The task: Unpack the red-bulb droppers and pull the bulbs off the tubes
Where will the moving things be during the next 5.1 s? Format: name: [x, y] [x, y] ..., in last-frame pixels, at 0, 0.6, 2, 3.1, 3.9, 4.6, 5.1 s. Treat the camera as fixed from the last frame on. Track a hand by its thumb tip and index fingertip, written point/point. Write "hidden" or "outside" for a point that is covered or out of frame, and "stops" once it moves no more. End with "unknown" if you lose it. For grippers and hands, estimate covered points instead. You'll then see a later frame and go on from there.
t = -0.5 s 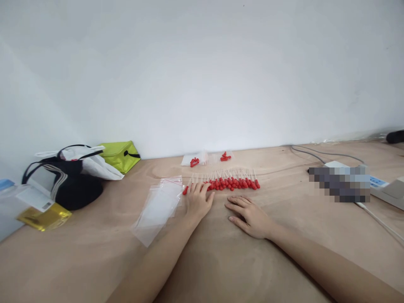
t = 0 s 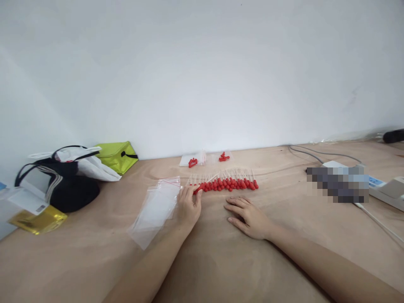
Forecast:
red dropper bulb: [198, 190] [209, 205] [206, 208] [207, 202] stops
red dropper bulb: hidden hidden hidden hidden [196, 190] [211, 207] [211, 213]
clear glass dropper tube: [205, 183] [219, 205] [220, 206] [222, 202] stops
clear glass dropper tube: hidden hidden hidden hidden [203, 182] [220, 207] [219, 213]
left hand: [200, 191]/[200, 188] [208, 208]/[211, 204] [207, 209]/[209, 215] [208, 211]/[205, 204] [197, 187]/[196, 188] [204, 210]/[208, 208] [211, 214]/[212, 214]
right hand: [231, 220]/[224, 207] [220, 207]/[217, 206] [226, 209]/[226, 212] [220, 215]/[222, 205] [226, 202]/[226, 200] [225, 209]/[218, 204] [224, 212]/[221, 212]

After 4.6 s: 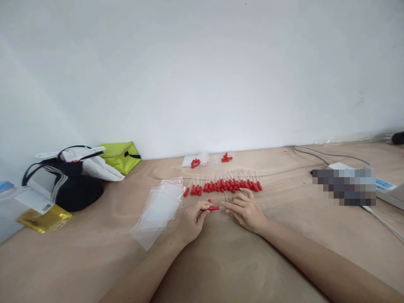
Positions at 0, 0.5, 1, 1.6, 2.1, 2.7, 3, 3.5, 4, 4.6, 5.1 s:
red dropper bulb: [213, 208] [213, 214] [212, 221] [210, 221] [196, 201] [201, 204] [197, 202] hidden hidden [196, 200] [196, 200]
red dropper bulb: hidden hidden hidden hidden hidden hidden hidden [198, 194] [214, 208] [216, 216] [213, 218]
clear glass dropper tube: [223, 208] [221, 214] [221, 217] [220, 218] [225, 196] [228, 205] [230, 208] [228, 203] stops
clear glass dropper tube: hidden hidden hidden hidden hidden hidden hidden [207, 185] [224, 209] [223, 216] [222, 218]
left hand: [207, 211]/[211, 209] [214, 215]/[214, 215] [211, 220]/[209, 226] [205, 218]/[205, 224] [195, 205]/[197, 198] [195, 199]/[194, 196] [195, 192]/[190, 192] [192, 196]/[191, 196] [207, 209]/[209, 209] [217, 217]/[215, 218] [212, 216]/[212, 221]
right hand: [228, 210]/[221, 205] [227, 213]/[224, 213] [228, 217]/[228, 220] [232, 218]/[230, 220] [230, 199]/[225, 198] [219, 217]/[220, 204] [219, 223]/[220, 205] [230, 202]/[229, 190] [226, 209]/[222, 206] [227, 215]/[226, 217] [228, 216]/[228, 219]

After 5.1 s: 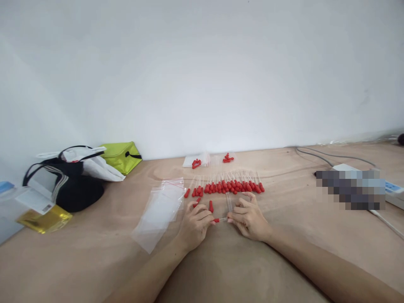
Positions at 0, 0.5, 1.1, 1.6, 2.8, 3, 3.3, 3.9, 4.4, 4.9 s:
red dropper bulb: [211, 206] [211, 206] [211, 206] [186, 201] [191, 201] stops
red dropper bulb: [215, 221] [184, 204] hidden hidden hidden hidden [188, 203] stops
red dropper bulb: hidden hidden hidden hidden [189, 194] [204, 216] [214, 217] [217, 219] [216, 221] [186, 197]
clear glass dropper tube: [223, 220] [237, 200] hidden hidden hidden hidden hidden [233, 205] stops
clear glass dropper tube: hidden hidden hidden hidden hidden [218, 212] [223, 217] [225, 219] [224, 221] [236, 200]
left hand: [214, 218]/[214, 224] [183, 205]/[185, 199] [213, 213]/[206, 210] [190, 202]/[184, 205] [194, 191]/[193, 191] [208, 213]/[208, 215] [217, 216]/[217, 219] [217, 220]/[217, 222] [215, 220]/[216, 226] [186, 201]/[189, 197]
right hand: [230, 218]/[230, 221] [243, 203]/[238, 202] [235, 207]/[232, 202] [234, 209]/[233, 203] [236, 205]/[233, 196] [232, 212]/[228, 196] [226, 218]/[220, 212] [230, 219]/[227, 220] [230, 221]/[228, 222] [242, 203]/[237, 201]

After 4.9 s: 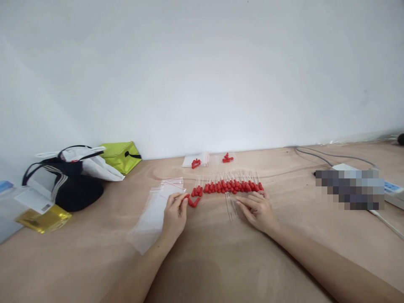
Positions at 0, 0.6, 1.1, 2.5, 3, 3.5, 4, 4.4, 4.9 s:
red dropper bulb: hidden hidden hidden [214, 220] [210, 219] [178, 197] [179, 200] stops
clear glass dropper tube: hidden hidden hidden [223, 219] [224, 219] [239, 198] [233, 204] hidden hidden
left hand: [185, 200]/[188, 197] [186, 199]/[184, 200] [196, 195]/[192, 195] [217, 223]/[219, 216] [207, 217]/[207, 221] [179, 200]/[179, 195] [194, 204]/[194, 203] [219, 192]/[218, 187] [210, 198]/[211, 195]
right hand: [241, 203]/[236, 201] [240, 201]/[235, 199] [235, 201]/[232, 201] [228, 218]/[225, 218] [236, 214]/[233, 217] [244, 200]/[238, 198] [231, 207]/[229, 201] [227, 219]/[227, 201] [237, 201]/[234, 193]

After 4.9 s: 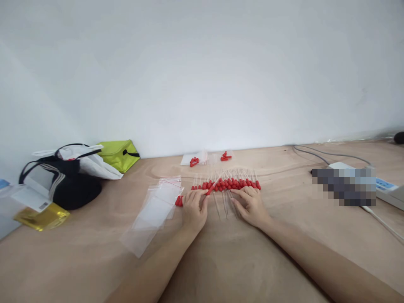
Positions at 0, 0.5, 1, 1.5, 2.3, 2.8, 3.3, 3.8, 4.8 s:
red dropper bulb: [210, 191] [212, 214] [216, 210] [216, 217] [216, 222] [215, 222] [213, 223] [210, 218] [200, 214]
clear glass dropper tube: [218, 181] [224, 215] [227, 211] [224, 217] [224, 222] [223, 222] [223, 223] [221, 217] [228, 210]
left hand: [207, 196]/[208, 193] [206, 214]/[211, 213] [212, 213]/[214, 209] [216, 218]/[218, 217] [213, 221]/[213, 228] [212, 221]/[213, 229] [211, 221]/[208, 231] [214, 220]/[216, 221] [197, 215]/[201, 216]
right hand: [234, 199]/[231, 191] [227, 215]/[222, 208] [228, 212]/[227, 213] [228, 218]/[225, 218] [228, 222]/[229, 223] [229, 223]/[229, 224] [230, 223]/[229, 223] [225, 219]/[221, 215] [235, 212]/[231, 212]

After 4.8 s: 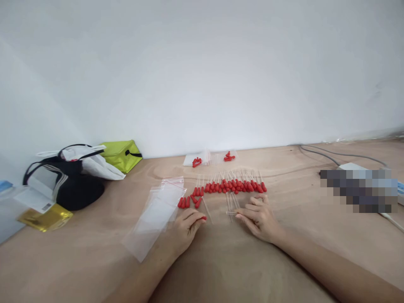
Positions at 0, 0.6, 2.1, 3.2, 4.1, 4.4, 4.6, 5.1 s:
red dropper bulb: [203, 218] [183, 196] [187, 197] [187, 197] [187, 197] [187, 197] [187, 197] hidden
red dropper bulb: hidden hidden [210, 217] [215, 225] [178, 193] [179, 197] [178, 199] hidden
clear glass dropper tube: [232, 213] [216, 202] hidden hidden hidden hidden hidden hidden
clear glass dropper tube: hidden hidden [225, 210] [224, 225] [228, 199] [214, 202] [212, 206] hidden
left hand: [201, 218]/[204, 219] [186, 195]/[183, 191] [211, 220]/[211, 219] [214, 224]/[215, 230] [178, 197]/[176, 190] [181, 198]/[178, 196] [182, 198]/[180, 197] [193, 191]/[190, 194]
right hand: [240, 215]/[235, 215] [221, 207]/[215, 203] [233, 219]/[235, 196] [231, 224]/[230, 226] [233, 203]/[225, 200] [220, 205]/[220, 207] [207, 213]/[214, 210] [241, 202]/[244, 202]

